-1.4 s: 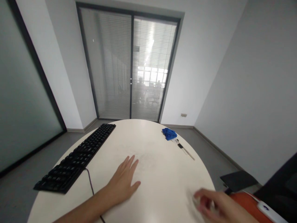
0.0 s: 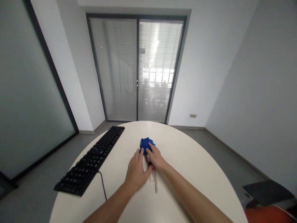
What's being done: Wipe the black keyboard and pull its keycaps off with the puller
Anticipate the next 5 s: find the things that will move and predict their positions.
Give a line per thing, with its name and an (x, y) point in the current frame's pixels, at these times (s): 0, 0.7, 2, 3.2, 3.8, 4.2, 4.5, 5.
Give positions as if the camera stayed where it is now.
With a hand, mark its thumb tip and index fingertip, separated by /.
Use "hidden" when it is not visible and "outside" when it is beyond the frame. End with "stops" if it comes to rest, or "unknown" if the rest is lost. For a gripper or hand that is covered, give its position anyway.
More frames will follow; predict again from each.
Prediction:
blue cloth: (147, 145) (150, 145) (136, 141) (124, 139) stops
black wire keycap puller: (150, 165) (148, 168) hidden (117, 152) stops
small wooden-handled brush: (156, 180) (155, 179) hidden (118, 153) stops
left hand: (150, 165)/(143, 149) (150, 150)/(151, 142) (135, 150)/(135, 142) (143, 156)/(143, 149) (145, 156)/(142, 148) (144, 155)/(142, 148) (146, 156)/(142, 148) (140, 150)/(141, 148)
right hand: (148, 148)/(150, 143) (151, 163)/(155, 159) (170, 155)/(166, 154) (160, 155)/(164, 148) (158, 157)/(162, 146) (158, 157)/(162, 146) unknown

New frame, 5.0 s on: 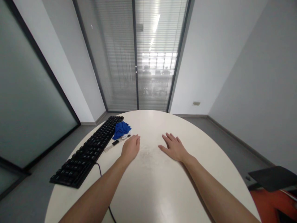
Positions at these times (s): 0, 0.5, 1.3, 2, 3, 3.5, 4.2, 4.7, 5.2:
white wipe: hidden hidden hidden hidden hidden (128, 131) (121, 121) (129, 133) (128, 131)

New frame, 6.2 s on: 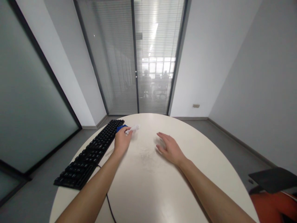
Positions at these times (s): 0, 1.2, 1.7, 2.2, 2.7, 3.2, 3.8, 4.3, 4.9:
black keyboard: (95, 151) hidden (93, 149) (109, 137) (140, 151) (145, 159) (151, 163) (150, 163) (147, 162)
white wipe: (132, 129) (159, 143) (159, 143) (158, 143) (168, 139) (169, 140) (171, 139) (171, 138) (166, 171)
right hand: (158, 147)/(157, 134) (160, 144)/(158, 139) (161, 145)/(158, 139) (160, 145)/(158, 140) (168, 137)/(167, 137) (164, 140)/(167, 141) (166, 139)/(169, 141) (167, 139)/(168, 140) (165, 186)/(171, 182)

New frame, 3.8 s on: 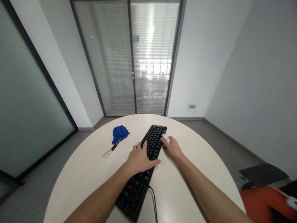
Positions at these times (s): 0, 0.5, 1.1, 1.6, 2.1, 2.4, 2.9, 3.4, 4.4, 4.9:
black keyboard: (145, 161) (145, 161) (142, 160) (145, 160) (163, 162) (167, 162) (167, 158) (165, 158) stops
blue cloth: (120, 133) (120, 133) (120, 133) (120, 133) (120, 133) (120, 133) (117, 133) (116, 132) (109, 133) (109, 135)
white wipe: (166, 138) (166, 137) (159, 169) (163, 174) (161, 166) (160, 162) (158, 155) (164, 158) (166, 158) (167, 157)
small wooden-handled brush: (114, 147) (114, 147) (114, 147) (114, 147) (114, 147) (114, 147) (114, 147) (100, 152) (102, 152) (103, 153)
left hand: (160, 161)/(146, 141) (159, 163)/(148, 141) (151, 149)/(147, 139) (152, 151)/(152, 143) (161, 160)/(159, 148) (163, 168)/(161, 151) (130, 142)/(133, 135) (114, 141)/(119, 135) (112, 141)/(113, 134) (128, 141)/(130, 137)
right hand: (161, 138)/(164, 140) (162, 138)/(163, 139) (158, 183)/(164, 179) (171, 182)/(168, 181) unknown

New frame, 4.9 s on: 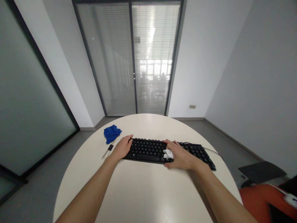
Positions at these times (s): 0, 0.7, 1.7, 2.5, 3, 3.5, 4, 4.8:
white wipe: (168, 154) (155, 147) (147, 147) (143, 145) (128, 139) (128, 139) (130, 139) (129, 141)
left hand: (131, 139)/(133, 135) (145, 146)/(146, 141) (147, 148)/(148, 146) (142, 145)/(144, 142) (129, 140)/(132, 138) (128, 141)/(132, 138) (131, 139)/(133, 137) (127, 144)/(133, 141)
right hand: (167, 167)/(165, 153) (154, 147)/(155, 146) (152, 145)/(152, 144) (151, 149)/(149, 145) (148, 165)/(145, 149) stops

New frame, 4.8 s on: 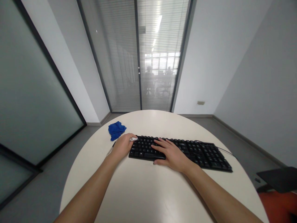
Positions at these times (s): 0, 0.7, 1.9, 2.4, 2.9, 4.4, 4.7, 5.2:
white wipe: (133, 139) (133, 141) (135, 142) (136, 145) (133, 145) (143, 150) (144, 151) (148, 153)
left hand: (131, 141)/(137, 138) (130, 143)/(136, 140) (133, 144)/(138, 142) (132, 147)/(140, 146) (130, 147)/(135, 147) (143, 152)/(146, 152) (144, 153)/(147, 153) (147, 154)/(151, 153)
right hand: (155, 164)/(151, 146) (154, 163)/(152, 146) (156, 159)/(153, 144) (156, 159)/(153, 144) (158, 156)/(155, 142) (162, 158)/(162, 138) (163, 159)/(162, 139) unknown

